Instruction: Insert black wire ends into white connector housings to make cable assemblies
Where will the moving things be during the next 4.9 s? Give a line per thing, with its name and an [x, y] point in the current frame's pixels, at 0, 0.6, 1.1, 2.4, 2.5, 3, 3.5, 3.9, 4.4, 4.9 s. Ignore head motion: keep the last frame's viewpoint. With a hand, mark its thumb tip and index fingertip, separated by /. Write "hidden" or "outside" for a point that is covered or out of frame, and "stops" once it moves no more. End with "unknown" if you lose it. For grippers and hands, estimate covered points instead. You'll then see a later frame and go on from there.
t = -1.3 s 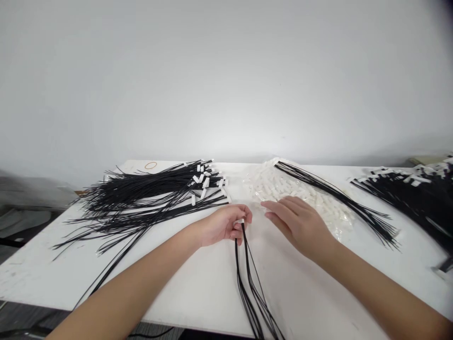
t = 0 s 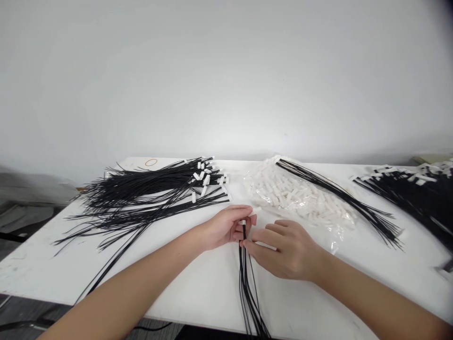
black wire bundle with white connector: [245, 266] [249, 264] [250, 263] [242, 261] [239, 261] stops
small white connector housing: hidden [253, 201] [257, 205] [245, 199] [245, 200] [245, 201] [246, 201] [256, 213] [256, 214] [250, 207]
left hand: [253, 209]/[254, 222] [250, 202]/[253, 216] [253, 205]/[255, 219] [245, 199]/[246, 210] [244, 199]/[246, 210] [241, 201]/[245, 211] [242, 201]/[246, 211] [255, 213]/[257, 225] [258, 212]/[258, 222] [251, 205]/[252, 213]
right hand: [257, 247]/[254, 248] [253, 236]/[254, 242] [252, 233]/[254, 238] [283, 208]/[281, 208] [306, 190]/[301, 199] [405, 164]/[341, 164] [357, 163]/[345, 176] [268, 214]/[264, 220] [272, 212]/[263, 206] [277, 214]/[271, 211]

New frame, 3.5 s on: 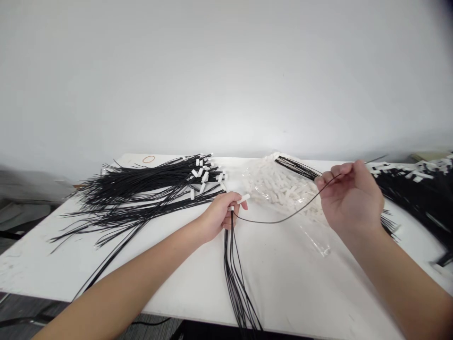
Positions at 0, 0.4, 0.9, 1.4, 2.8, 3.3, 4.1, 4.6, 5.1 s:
black wire bundle with white connector: [232, 257] [234, 258] [235, 257] [235, 256] [236, 257] [238, 256] [243, 254] stops
small white connector housing: [244, 197] [254, 209] [254, 210] [249, 204] [251, 208] [248, 204] stops
left hand: [240, 198]/[244, 208] [253, 209]/[256, 221] [256, 208]/[256, 219] [249, 202]/[250, 209] [255, 203]/[250, 214] [250, 201]/[248, 209] stops
right hand: [356, 160]/[344, 173] [266, 210]/[262, 217] [270, 208]/[262, 203] [276, 210]/[270, 207] [274, 210]/[268, 208] [252, 238]/[248, 240] [271, 221]/[265, 218] [349, 156]/[337, 162] [305, 175]/[302, 177]

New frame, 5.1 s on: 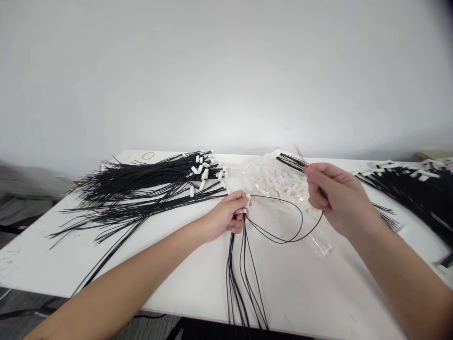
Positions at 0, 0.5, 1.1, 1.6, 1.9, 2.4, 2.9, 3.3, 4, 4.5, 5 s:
right hand: [308, 173]/[305, 174] [275, 208]/[279, 214] [275, 209]/[276, 214] [276, 208]/[272, 205] [274, 209]/[271, 206] [265, 225]/[264, 226] [257, 243]/[256, 247] [256, 238]/[257, 244] [254, 241]/[252, 242] [260, 235]/[256, 240] [337, 163]/[324, 165]

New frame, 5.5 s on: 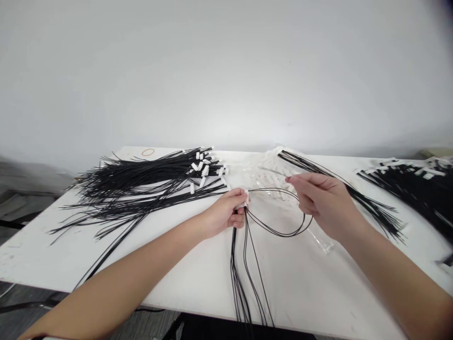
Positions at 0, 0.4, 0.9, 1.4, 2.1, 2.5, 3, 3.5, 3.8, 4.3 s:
small white connector housing: [247, 196] [246, 196] [247, 196] [249, 197] [253, 202] [254, 202] [256, 204] [256, 204] [254, 202] [254, 201]
left hand: [249, 195]/[247, 202] [248, 194]/[247, 200] [249, 194]/[247, 201] [251, 194]/[247, 202] [256, 201]/[252, 208] [257, 201]/[252, 208] [259, 201]/[253, 210] [259, 203]/[253, 211] [257, 201]/[252, 207] [257, 200]/[253, 206]
right hand: [294, 179]/[291, 184] [279, 194]/[281, 201] [278, 195]/[278, 199] [279, 199]/[277, 202] [276, 203]/[273, 207] [276, 204]/[273, 209] [274, 208]/[272, 211] [273, 206]/[272, 207] [268, 219]/[264, 216] [265, 232]/[259, 237]

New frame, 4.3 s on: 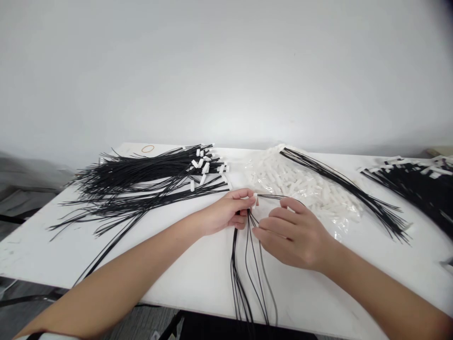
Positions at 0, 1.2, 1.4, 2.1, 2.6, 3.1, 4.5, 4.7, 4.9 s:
black wire bundle with white connector: [251, 240] [254, 236] [254, 236] [255, 234] [256, 237] [252, 236] [258, 234] stops
right hand: [266, 231]/[261, 236] [284, 202]/[285, 204] [279, 204]/[280, 208] [284, 202]/[280, 207] [280, 205]/[276, 206] [265, 238]/[265, 243] [279, 202]/[272, 203] [278, 201]/[274, 206] [279, 202]/[276, 208]

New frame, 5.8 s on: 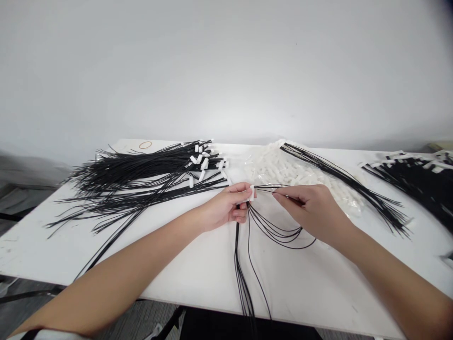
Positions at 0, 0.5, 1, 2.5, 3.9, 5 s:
right hand: [280, 197]/[278, 206] [281, 198]/[278, 204] [282, 200]/[279, 205] [276, 207]/[271, 195] [300, 182]/[298, 187] [283, 201]/[287, 214]

